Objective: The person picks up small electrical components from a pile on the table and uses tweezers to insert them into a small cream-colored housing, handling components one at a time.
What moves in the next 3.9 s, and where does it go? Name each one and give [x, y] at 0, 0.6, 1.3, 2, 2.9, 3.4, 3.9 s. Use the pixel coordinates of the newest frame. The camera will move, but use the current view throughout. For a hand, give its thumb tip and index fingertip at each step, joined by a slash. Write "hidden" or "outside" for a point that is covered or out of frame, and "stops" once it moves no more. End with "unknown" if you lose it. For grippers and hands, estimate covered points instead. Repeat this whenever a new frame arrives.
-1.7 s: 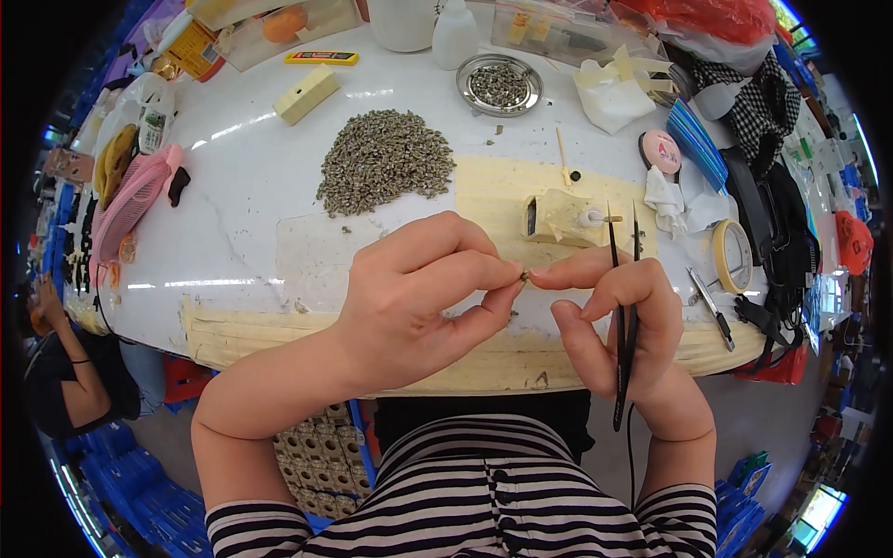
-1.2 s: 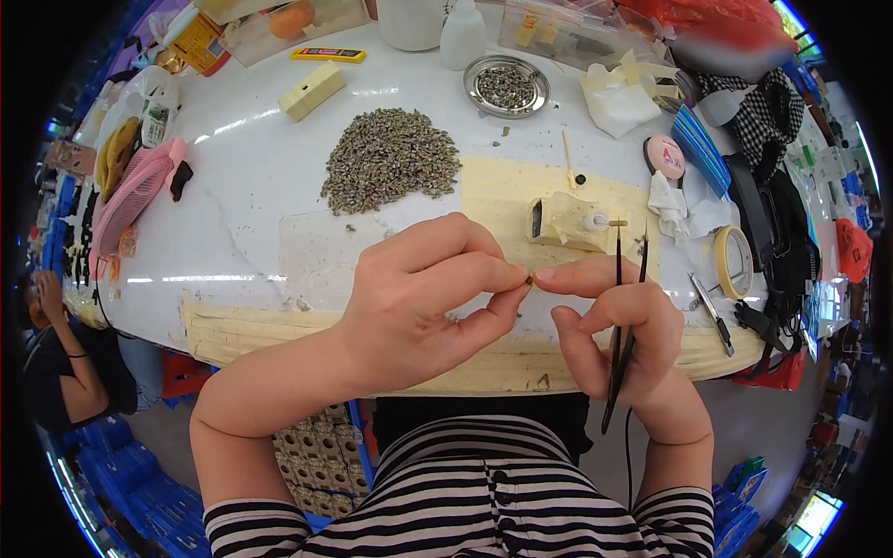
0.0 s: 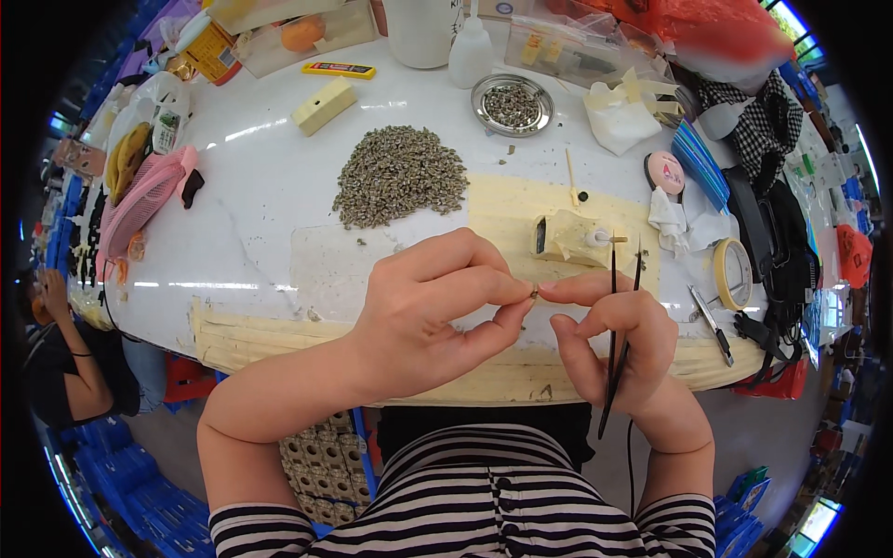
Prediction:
black tweezers: [619, 343] [617, 324] [628, 339] [613, 348] [610, 351] [623, 344] [618, 346]
tiny metal component: [534, 293] [548, 316] [539, 301] [533, 300] [530, 305] [539, 297] [540, 310]
left hand: [507, 304]/[521, 292] [513, 320]/[542, 307] [507, 311]/[524, 298] [508, 307]/[520, 297] [509, 311]/[520, 300] [512, 308]/[526, 294] [511, 318]/[527, 307]
right hand: [550, 316]/[575, 322] [547, 324]/[574, 315] [553, 315]/[587, 323] [545, 323]/[575, 334] [537, 332]/[573, 342] [548, 321]/[582, 325] [545, 327]/[578, 330]

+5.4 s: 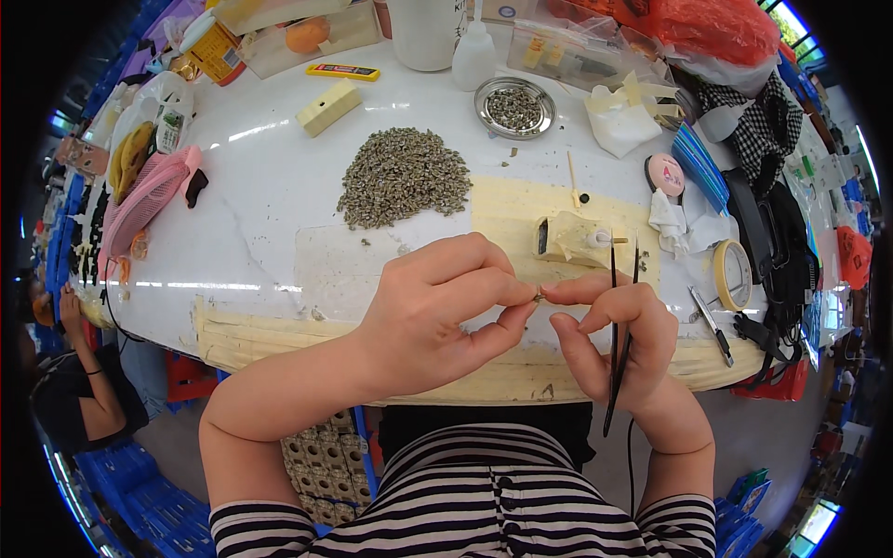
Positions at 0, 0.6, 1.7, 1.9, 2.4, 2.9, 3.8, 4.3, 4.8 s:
tiny metal component: [539, 296] [539, 301] [551, 316] stops

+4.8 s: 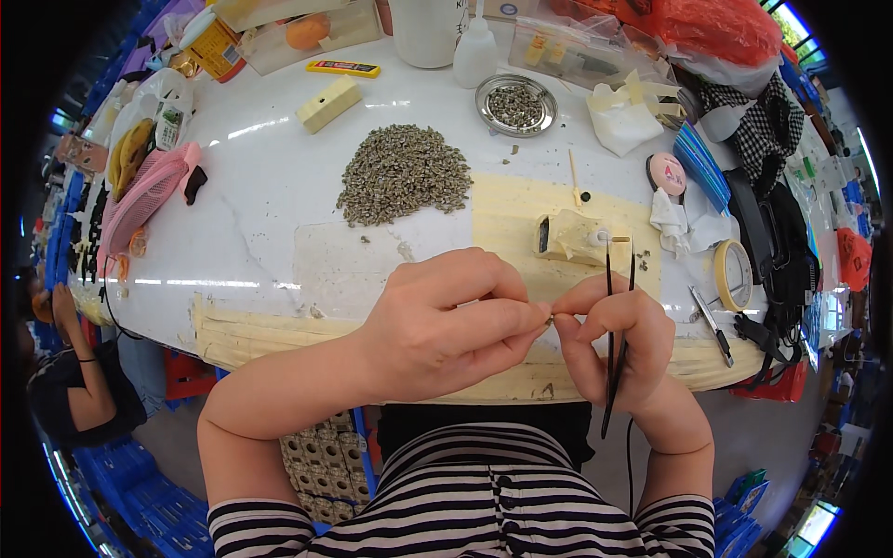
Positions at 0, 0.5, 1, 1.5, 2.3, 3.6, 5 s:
tiny metal component: [551, 319] [548, 318] [544, 312] [537, 296] hidden hidden hidden

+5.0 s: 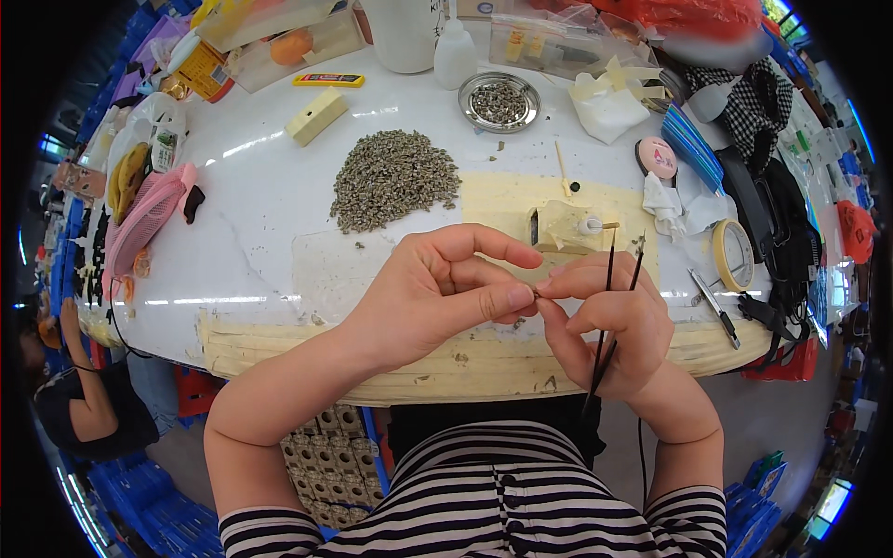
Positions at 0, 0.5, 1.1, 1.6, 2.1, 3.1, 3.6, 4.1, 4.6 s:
black tweezers: [610, 329] [615, 329] [612, 331] [602, 332] [606, 332] [612, 332] [612, 333] [666, 290] [662, 286]
tiny metal component: [537, 294] [536, 290] [530, 287] [521, 276] [522, 273] [532, 301] [533, 298] [522, 285] [524, 287]
left hand: [521, 296]/[530, 264] [516, 303]/[523, 287] [514, 299]/[521, 279] [511, 291]/[511, 269] [510, 289]/[513, 266] [512, 307]/[525, 282] [506, 301]/[525, 284] [497, 286]/[515, 274] [500, 287]/[515, 276]

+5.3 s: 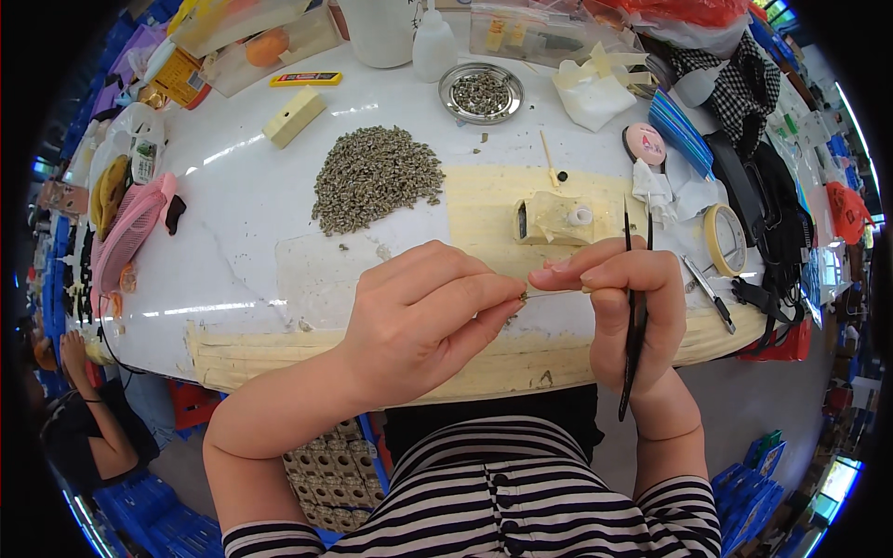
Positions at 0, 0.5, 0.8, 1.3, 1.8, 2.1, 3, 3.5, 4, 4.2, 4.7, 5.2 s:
black tweezers: [636, 307] [633, 310] [632, 312] [631, 318] [638, 314] [643, 312] [680, 278] [611, 330] [614, 331] [605, 342] [609, 353] [607, 332]
tiny metal component: [523, 296] [524, 297] [525, 298] [525, 296] [525, 297] [525, 298] [520, 293] [526, 301] [519, 291] [520, 289] [524, 301] [534, 320]
wooden-handled needle applicator: [576, 290] [572, 293] [572, 293] [573, 298] [583, 299] [589, 300] [631, 222] [600, 212] stops
right hand: [581, 290]/[587, 272] [573, 291]/[583, 277] [570, 290]/[582, 279] [561, 298]/[582, 285] unknown

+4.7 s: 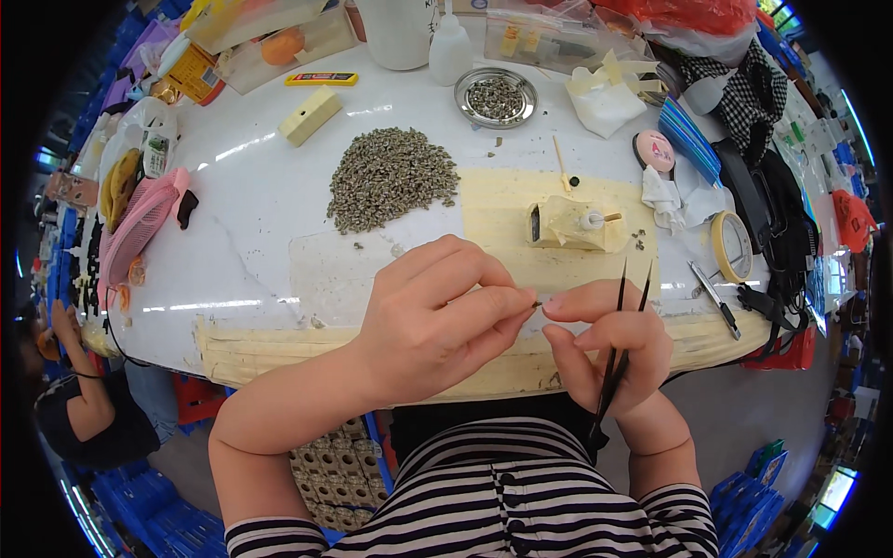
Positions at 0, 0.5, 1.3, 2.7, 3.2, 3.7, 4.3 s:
black tweezers: [619, 356] [618, 335] [623, 342] [612, 348] [620, 337] [619, 346] [607, 346]
tiny metal component: [537, 303] [547, 321] [543, 313] [544, 316] [544, 312] [541, 309] [541, 319]
right hand: [541, 331]/[578, 329] [540, 333]/[579, 320] [541, 325]/[582, 317] [543, 319]/[572, 316] [550, 314]/[580, 313] [547, 321]/[583, 324] [535, 331]/[569, 322]

